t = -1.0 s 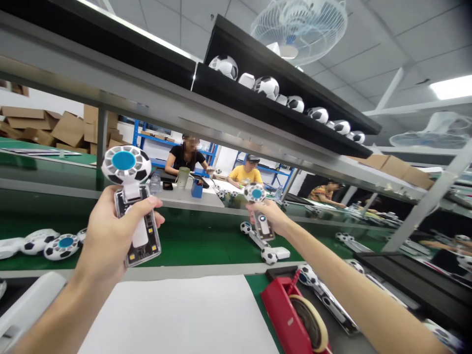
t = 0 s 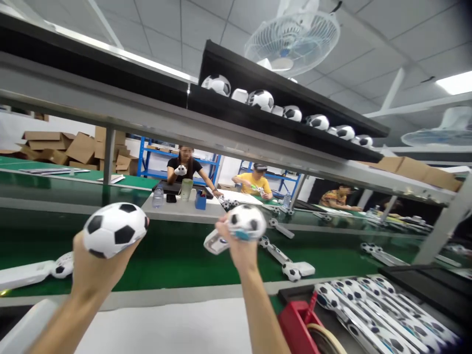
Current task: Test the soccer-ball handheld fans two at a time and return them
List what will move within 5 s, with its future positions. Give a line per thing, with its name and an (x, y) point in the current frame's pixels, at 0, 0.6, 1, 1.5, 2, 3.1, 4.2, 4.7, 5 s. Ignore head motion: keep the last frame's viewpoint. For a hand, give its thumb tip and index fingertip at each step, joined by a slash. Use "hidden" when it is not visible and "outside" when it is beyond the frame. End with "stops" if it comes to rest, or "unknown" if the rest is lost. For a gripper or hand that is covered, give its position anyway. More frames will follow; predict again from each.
soccer-ball handheld fan: hidden (172, 243) (165, 241) (277, 252) stops
soccer-ball handheld fan: (236, 228) (208, 245) (215, 248) (307, 253) stops
soccer-ball handheld fan: (37, 271) (37, 271) (37, 271) (37, 271) (37, 271) (149, 221) (166, 226) stops
soccer-ball handheld fan: (115, 257) (115, 257) (115, 257) (145, 253) (164, 246) (203, 220) (215, 222) (215, 222) (211, 224)
right hand: (216, 223)/(221, 221) (202, 246)/(206, 240) (210, 252)/(214, 244) (204, 241)/(208, 230) (170, 267)/(167, 263) (201, 230)/(195, 224) (208, 242)/(207, 208) (205, 249)/(207, 206) (205, 245)/(207, 206)

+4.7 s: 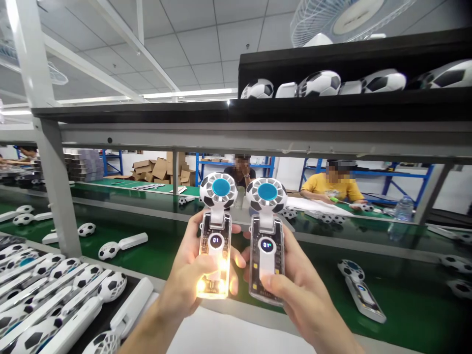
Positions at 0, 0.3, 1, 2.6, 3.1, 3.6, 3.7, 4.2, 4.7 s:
soccer-ball handheld fan: (216, 237) (215, 239) (218, 239) hidden hidden (195, 257) (267, 239) (256, 54) outside
soccer-ball handheld fan: (266, 241) (264, 242) (267, 242) hidden (261, 274) (339, 287) stops
left hand: (225, 255)/(222, 219) (224, 252)/(224, 223) (228, 264)/(226, 223) unknown
right hand: (260, 269)/(260, 219) (261, 264)/(260, 218) (263, 259)/(263, 220) unknown

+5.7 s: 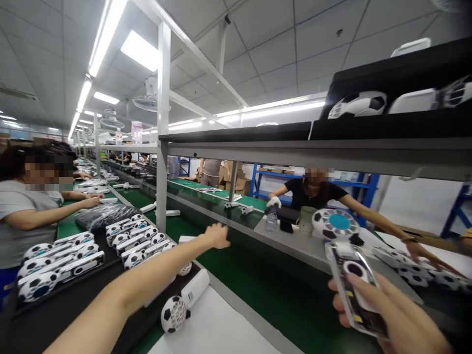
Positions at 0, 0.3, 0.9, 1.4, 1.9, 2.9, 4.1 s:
soccer-ball handheld fan: (351, 270) (402, 278) (358, 263) (343, 264) (260, 282) (251, 283) (319, 280)
soccer-ball handheld fan: (190, 240) (202, 240) (255, 228) (316, 252) (253, 212) (237, 229) (283, 227)
left hand: (238, 238)/(235, 233) (204, 246)/(202, 240) (252, 221)/(252, 225) (281, 251)/(259, 219) (259, 232)/(265, 244) (266, 239)/(258, 238) (272, 258)/(267, 220)
right hand: (342, 269)/(336, 274) (400, 293)/(388, 276) (367, 284)/(345, 250) (362, 283)/(331, 251) (271, 294)/(255, 255) (243, 299)/(237, 267) (318, 290)/(304, 261)

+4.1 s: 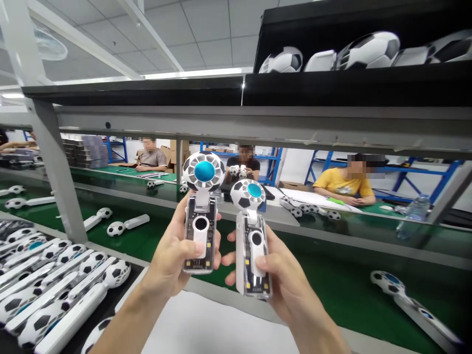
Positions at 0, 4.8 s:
soccer-ball handheld fan: (252, 241) (324, 268)
soccer-ball handheld fan: (201, 214) (354, 293)
soccer-ball handheld fan: (128, 225) (271, 222)
soccer-ball handheld fan: (94, 219) (156, 231)
left hand: (209, 241)/(205, 198) (172, 225)/(169, 226)
right hand: (252, 256)/(240, 231) (268, 228)/(258, 228)

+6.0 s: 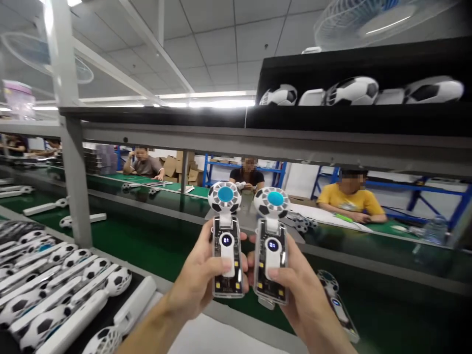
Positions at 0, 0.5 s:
left hand: (236, 258)/(234, 231) (239, 271)/(230, 226)

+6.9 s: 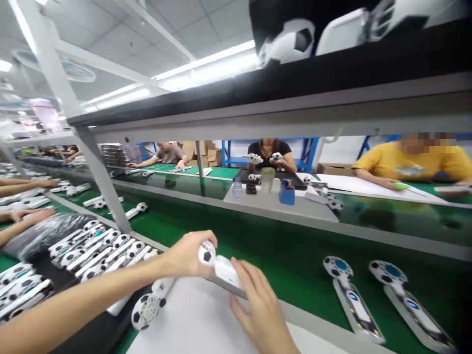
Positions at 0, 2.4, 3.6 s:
soccer-ball handheld fan: (223, 269) (304, 279) (296, 277)
soccer-ball handheld fan: (134, 211) (229, 262) (247, 250)
left hand: (211, 270)/(214, 249) (236, 275)/(243, 240) (256, 282)/(255, 252)
right hand: (241, 293)/(235, 264) (305, 295)/(290, 258) (289, 286)/(294, 252)

